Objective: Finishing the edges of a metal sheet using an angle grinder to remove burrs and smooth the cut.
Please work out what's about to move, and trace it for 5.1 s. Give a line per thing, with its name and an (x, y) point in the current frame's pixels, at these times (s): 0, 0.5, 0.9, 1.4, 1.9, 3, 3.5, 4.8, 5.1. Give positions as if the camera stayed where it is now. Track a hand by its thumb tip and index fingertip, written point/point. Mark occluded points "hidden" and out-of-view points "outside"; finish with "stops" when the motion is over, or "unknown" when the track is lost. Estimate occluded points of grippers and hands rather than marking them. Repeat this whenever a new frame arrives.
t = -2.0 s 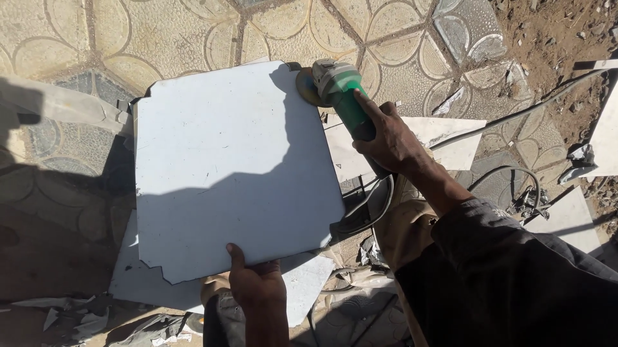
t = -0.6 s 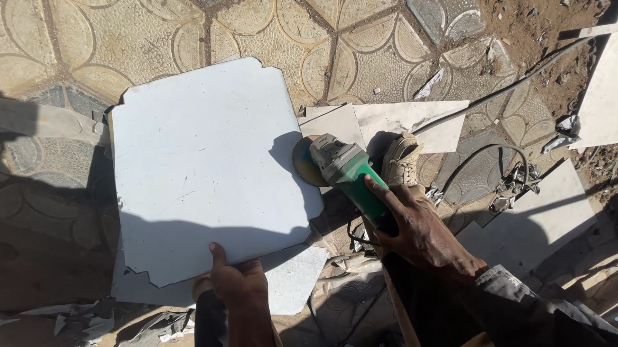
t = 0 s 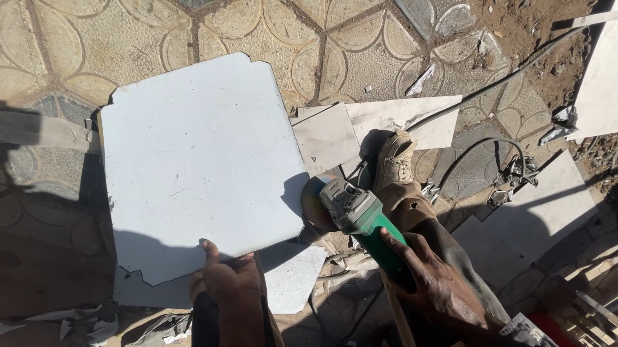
green angle grinder: (367, 227) (387, 253) (368, 232) (370, 249) (375, 217) (312, 82) (376, 199) (377, 195) (391, 194)
metal sheet with notched corners: (203, 166) (199, 158) (194, 151) (195, 149) (196, 148) (195, 150) (193, 149) (191, 144) (193, 142)
left hand: (204, 239)/(209, 230) (198, 229)/(204, 223) (205, 230)/(211, 224) (207, 225)/(212, 220) (204, 231)/(214, 223) (203, 229)/(208, 219) (217, 216)/(215, 211) stops
right hand: (393, 287)/(385, 228) (401, 302)/(400, 241) (388, 281)/(396, 221) (384, 267)/(388, 208) (406, 235)/(397, 196) (329, 105)/(320, 65) (410, 275)/(392, 214) (401, 260)/(390, 204) (406, 268)/(406, 205)

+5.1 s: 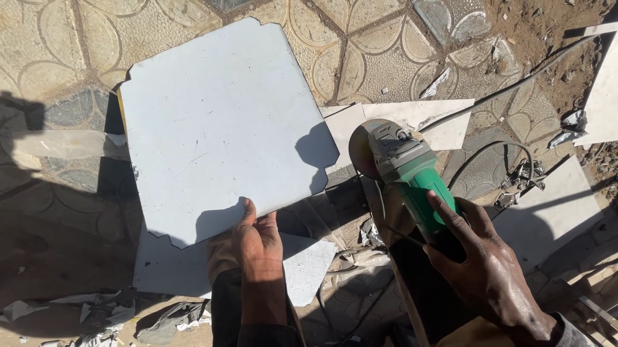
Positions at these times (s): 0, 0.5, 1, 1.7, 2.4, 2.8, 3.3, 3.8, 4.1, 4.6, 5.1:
green angle grinder: (415, 183) (394, 192) (378, 230) (391, 226) (385, 232) (396, 246) (387, 232) (419, 190) (370, 154) (316, 111) (341, 143)
metal sheet with notched corners: (227, 131) (222, 129) (227, 125) (227, 124) (228, 122) (229, 117) (227, 106) (191, 117) (203, 172) (202, 163) (211, 164)
left hand: (246, 201)/(245, 196) (245, 201)/(244, 195) (249, 196)/(250, 195) (248, 195)/(249, 195) (253, 195)/(252, 192) (261, 194)/(262, 192) (197, 175)/(168, 182) (194, 201)/(195, 208) (239, 223)/(244, 221) (227, 225)/(236, 216) (233, 217)/(243, 207)
right hand: (428, 253)/(430, 193) (416, 261)/(409, 208) (397, 303)/(395, 244) (406, 300)/(410, 239) (405, 307)/(402, 251) (414, 311)/(417, 255) (403, 277)/(411, 224) (421, 243)/(422, 189) (382, 197)/(387, 143) (343, 174)/(343, 120) (356, 186)/(353, 131)

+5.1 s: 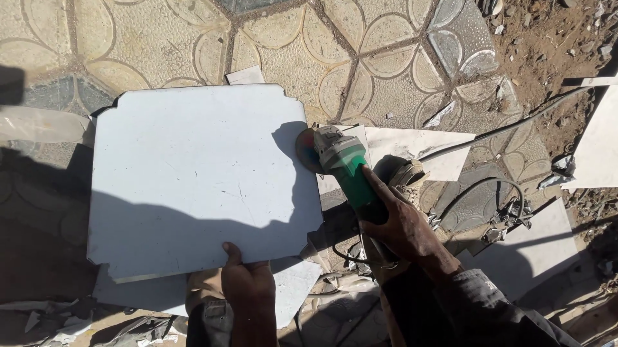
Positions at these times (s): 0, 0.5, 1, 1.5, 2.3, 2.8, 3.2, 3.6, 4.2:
green angle grinder: (351, 175) (365, 228) (387, 295) (387, 269) (360, 170) (354, 143) (376, 253) (376, 260) (378, 258)
left hand: (223, 243)/(234, 231) (225, 243)/(228, 233) (231, 246)/(224, 238) (231, 248)/(221, 240) (221, 243)/(232, 235) (224, 243)/(224, 234) (218, 245)/(232, 237) (226, 249)/(233, 245) (233, 250)/(230, 244)
right hand: (363, 223)/(365, 164) (378, 280)/(383, 220) outside/(412, 287) (425, 308)/(418, 277) (391, 190)/(378, 169) (364, 173)/(364, 127) (400, 325)/(400, 254) (395, 329)/(398, 266) (395, 320)/(397, 263)

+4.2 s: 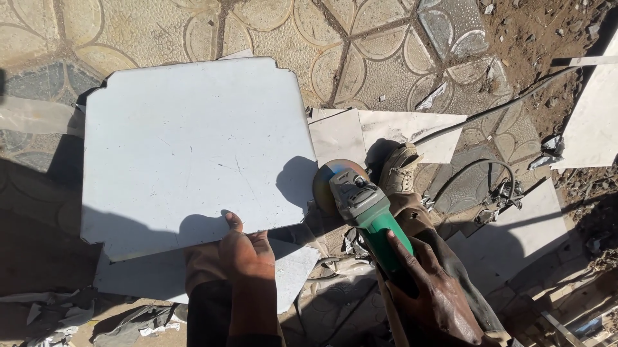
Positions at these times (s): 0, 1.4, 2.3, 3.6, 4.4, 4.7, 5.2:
green angle grinder: (375, 227) (379, 238) (374, 266) (375, 268) (377, 255) (376, 256) (384, 241)
metal sheet with notched corners: (198, 156) (195, 152) (199, 142) (199, 139) (205, 135) (204, 138) (199, 139)
left hand: (233, 224)/(229, 221) (229, 214)/(227, 207) (225, 199)/(226, 196) (234, 196)/(238, 198) (244, 208)/(244, 208) (243, 216)/(242, 213) (224, 204)/(236, 206)
right hand: (391, 285)/(392, 230) (394, 303)/(398, 243) (387, 335)/(391, 277) (385, 339)/(385, 283) (396, 315)/(401, 257) (391, 316)/(400, 255) (396, 305)/(411, 243)

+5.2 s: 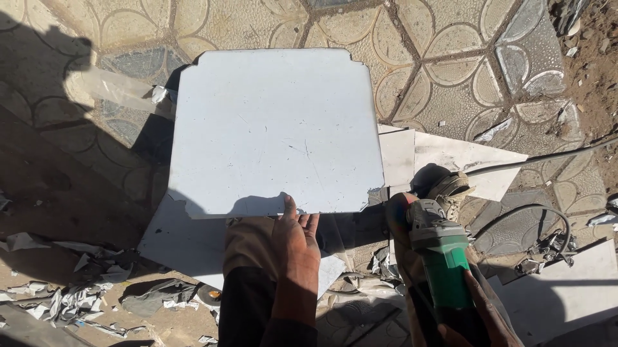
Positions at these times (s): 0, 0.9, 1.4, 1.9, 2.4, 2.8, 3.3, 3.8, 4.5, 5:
green angle grinder: (442, 262) (434, 79) (430, 85) (429, 92) (426, 96) (426, 97) (426, 99) (413, 106) stops
metal sheet with notched corners: (275, 133) (294, 122) (291, 122) (286, 128) (291, 127) (291, 127) (286, 129) (277, 108) hidden outside
left hand: (287, 197)/(292, 201) (330, 174)/(308, 151) (322, 175)/(309, 168) (319, 193)/(304, 181) (317, 190)/(313, 188) (322, 199)/(306, 185) (318, 206)/(296, 184) (291, 171)/(284, 149) unknown
right hand: (442, 331)/(469, 270) (436, 112)/(415, 111) (423, 137)/(420, 130) (424, 147)/(440, 115) (424, 156)/(445, 122) (417, 151)/(438, 124) (420, 152)/(427, 139) (412, 179)/(422, 160) outside outside

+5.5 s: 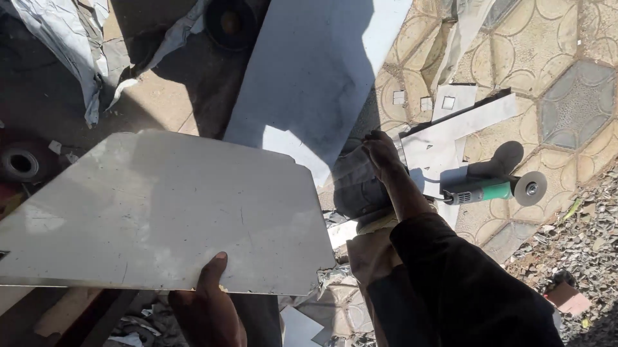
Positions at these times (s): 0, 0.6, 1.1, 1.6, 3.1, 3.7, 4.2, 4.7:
metal sheet with notched corners: (174, 214) (71, 235) (356, 25) outside outside hidden hidden hidden
long metal sheet: (314, 77) (365, 10) (435, 1) outside outside outside stops
left hand: (227, 248)/(215, 269) (157, 274)/(176, 283) (367, 102)/(358, 116) outside outside outside outside outside
right hand: (361, 151)/(359, 146) (400, 59)/(404, 72) outside outside unknown

